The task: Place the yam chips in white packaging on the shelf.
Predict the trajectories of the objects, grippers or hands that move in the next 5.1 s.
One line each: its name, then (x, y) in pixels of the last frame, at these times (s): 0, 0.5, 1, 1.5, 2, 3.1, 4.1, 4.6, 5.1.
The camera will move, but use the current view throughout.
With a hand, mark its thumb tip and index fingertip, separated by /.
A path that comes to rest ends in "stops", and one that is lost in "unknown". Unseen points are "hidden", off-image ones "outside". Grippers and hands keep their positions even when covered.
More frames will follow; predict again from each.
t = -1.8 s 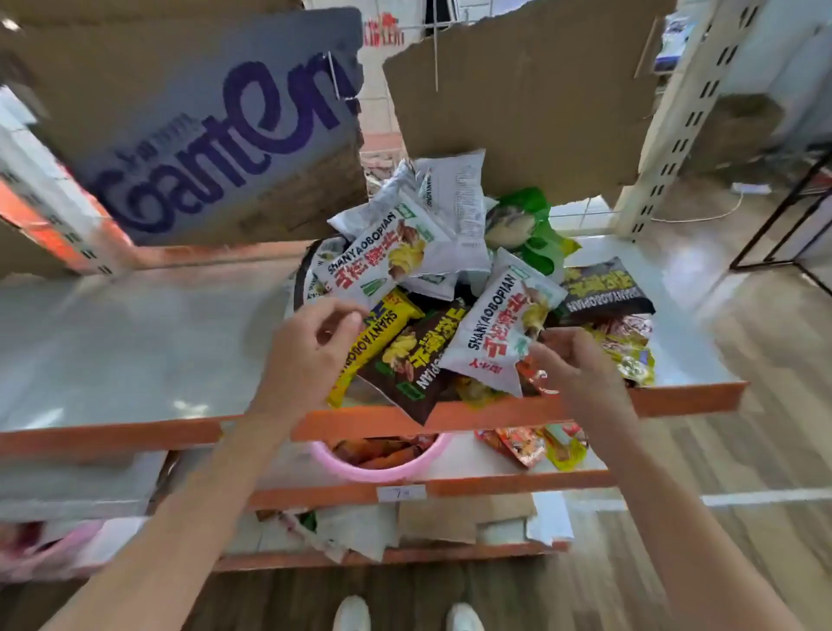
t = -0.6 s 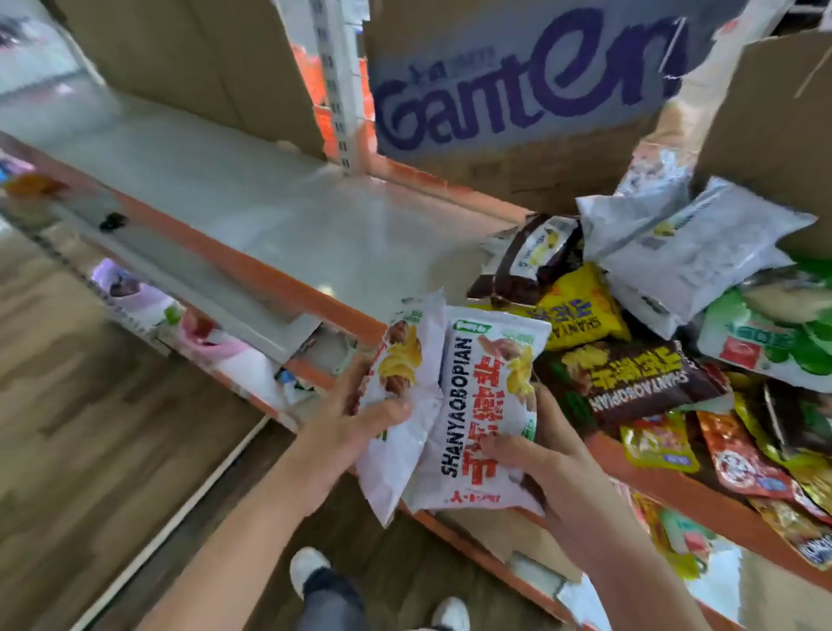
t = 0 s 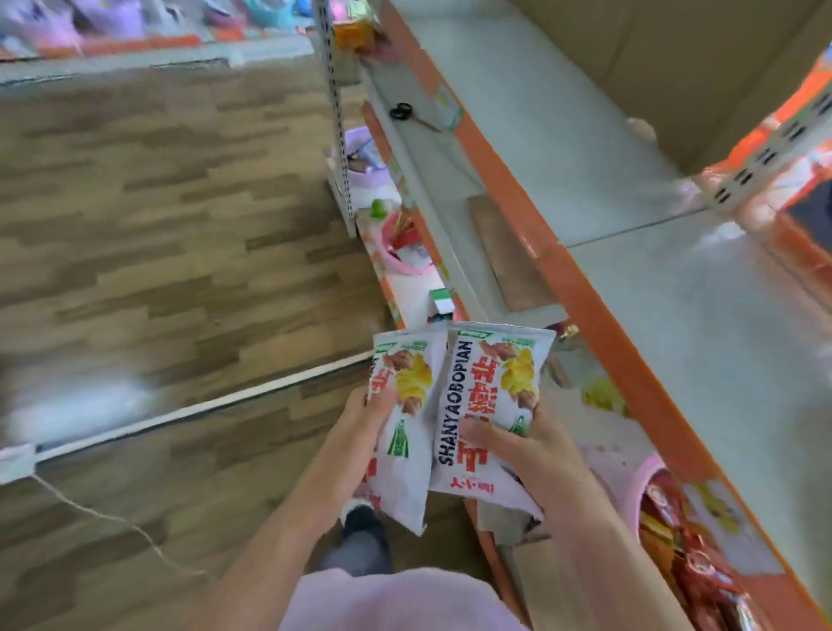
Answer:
white yam chip bag: (400, 423) (217, 260) (262, 106) (205, 20) outside outside outside outside outside
white yam chip bag: (489, 414) (308, 241) (321, 74) outside outside outside outside outside outside
left hand: (412, 383)/(407, 383) (247, 271)/(248, 285) (280, 116)/(271, 146) (228, 37)/(226, 65) outside/(203, 25) outside outside outside outside
right hand: (459, 429)/(468, 397) (316, 288)/(326, 253) (321, 121)/(330, 105) (268, 46)/(276, 40) (240, 19)/(246, 13) outside (430, 1)/(437, 1) outside outside

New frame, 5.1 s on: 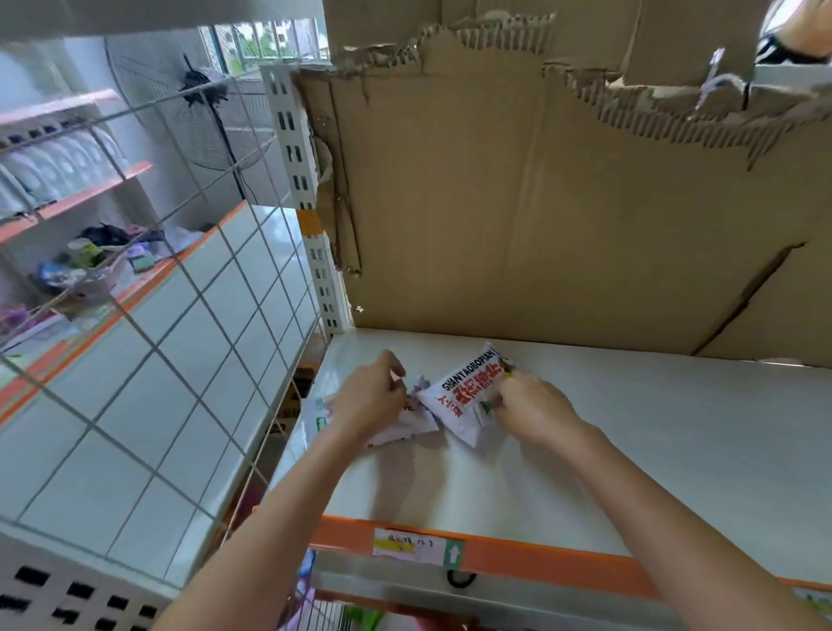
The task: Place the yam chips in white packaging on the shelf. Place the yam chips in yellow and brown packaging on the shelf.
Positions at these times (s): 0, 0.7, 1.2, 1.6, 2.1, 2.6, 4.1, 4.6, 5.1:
white yam chip bag: (370, 416) (392, 395) (394, 373) stops
white yam chip bag: (468, 393) (465, 382) (450, 382) (454, 375) stops
left hand: (392, 381)/(396, 373) (406, 396)/(368, 358) (420, 380)/(403, 347) (549, 555)/(566, 552) outside outside outside outside outside
right hand: (499, 400)/(496, 397) (448, 411)/(451, 369) (435, 419)/(444, 374) (584, 593)/(575, 558) outside outside outside outside outside

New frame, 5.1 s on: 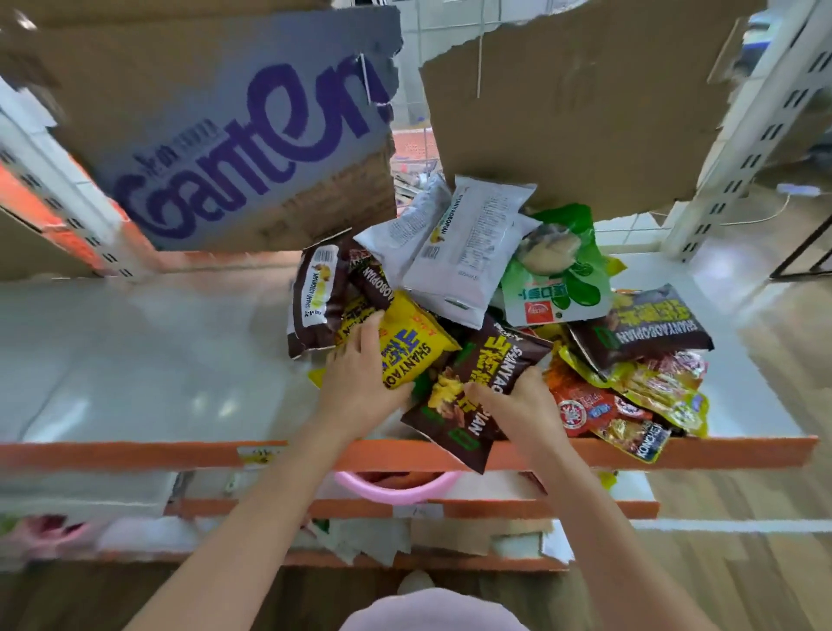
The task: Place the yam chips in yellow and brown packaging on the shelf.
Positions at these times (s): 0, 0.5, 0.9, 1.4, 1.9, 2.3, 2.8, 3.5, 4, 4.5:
yellow yam chip bag: (397, 347) (344, 474) outside outside outside outside outside outside outside outside
brown yam chip bag: (477, 389) (420, 442) (185, 595) outside outside outside outside outside outside outside
left hand: (414, 382)/(380, 310) (368, 448)/(316, 430) outside/(76, 606) outside outside outside outside outside outside outside
right hand: (466, 384)/(483, 381) (402, 458)/(424, 413) (148, 606)/(148, 574) outside outside outside outside outside outside outside

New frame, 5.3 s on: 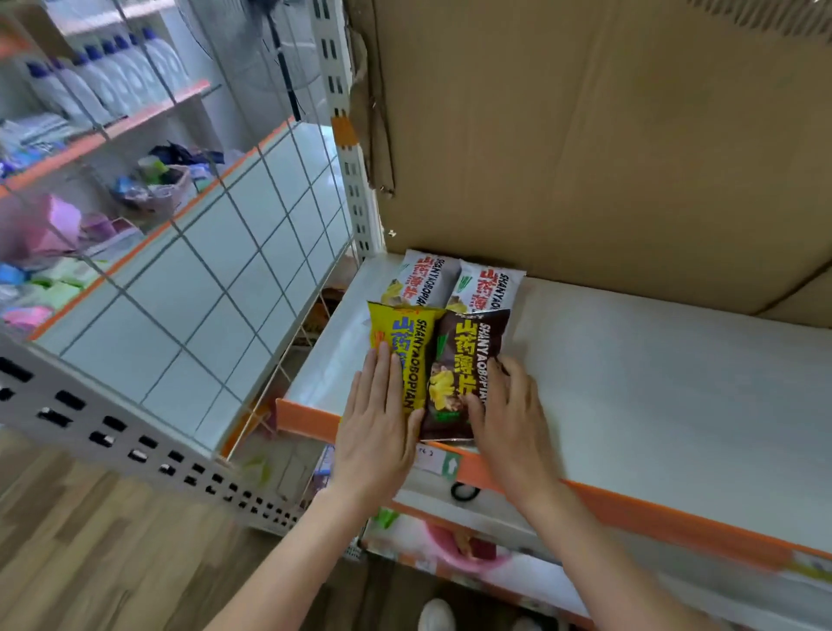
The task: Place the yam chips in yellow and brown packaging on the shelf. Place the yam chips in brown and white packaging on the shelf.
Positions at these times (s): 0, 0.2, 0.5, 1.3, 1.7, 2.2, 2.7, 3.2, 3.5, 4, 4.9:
left hand: (421, 402)/(391, 350) (425, 440)/(422, 393) (501, 465)/(503, 441) outside outside outside outside outside outside outside outside
right hand: (469, 399)/(490, 367) (490, 444)/(493, 400) (548, 489)/(540, 444) outside outside outside outside outside outside outside outside

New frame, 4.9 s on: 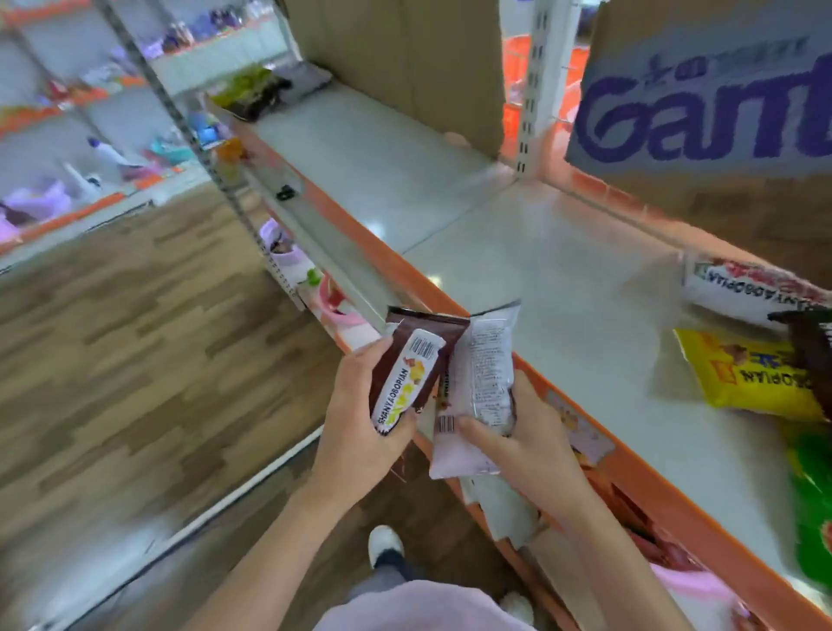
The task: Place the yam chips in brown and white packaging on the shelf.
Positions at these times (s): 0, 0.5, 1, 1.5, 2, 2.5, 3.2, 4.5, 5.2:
brown yam chip bag: (411, 371) (169, 351) (112, 278) (147, 197) (150, 140) (203, 100) (291, 101) (262, 62) (291, 91)
white yam chip bag: (476, 390) (220, 329) (163, 247) (176, 174) (177, 137) (235, 103) (312, 120) (321, 127) (323, 105)
left hand: (413, 413)/(394, 338) (184, 369)/(129, 317) (127, 291)/(76, 250) (156, 209)/(124, 171) (157, 156)/(133, 114) (203, 114)/(198, 80) (295, 104)/(303, 80) (267, 48)/(267, 56) (293, 93)/(303, 86)
right hand: (457, 416)/(474, 379) (204, 353)/(221, 323) (155, 267)/(157, 241) (166, 188)/(172, 167) (167, 149)/(176, 135) (225, 113)/(235, 105) (301, 120)/(316, 125) (315, 138)/(323, 126) (330, 90)/(324, 102)

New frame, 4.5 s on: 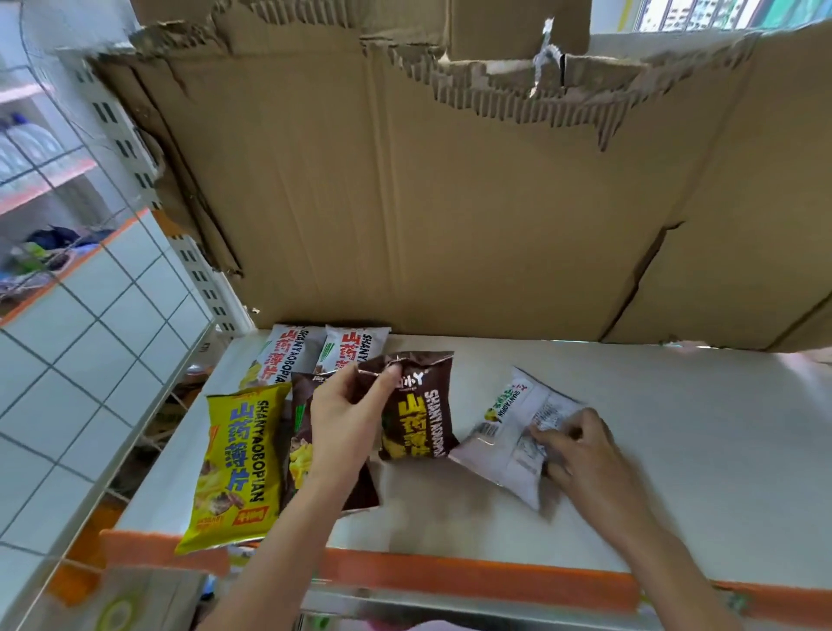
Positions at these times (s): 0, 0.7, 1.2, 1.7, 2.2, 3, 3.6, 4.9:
brown yam chip bag: (413, 405) (437, 411) (441, 411) (416, 374) (413, 373) (401, 381) (396, 375) hidden
white yam chip bag: (517, 435) (535, 404) (515, 422) (491, 393) (526, 413) (483, 426) (468, 376) hidden
left hand: (396, 369)/(394, 383) (447, 412)/(423, 383) (442, 420)/(419, 373) (450, 402)/(422, 353) (507, 469)/(491, 416) (435, 436)/(437, 387) (415, 436)/(433, 390) outside
right hand: (546, 465)/(531, 433) (561, 379)/(549, 400) (485, 449)/(505, 403) (466, 437)/(486, 380) (510, 455)/(519, 442) (479, 463)/(480, 400) (459, 456)/(471, 402) outside

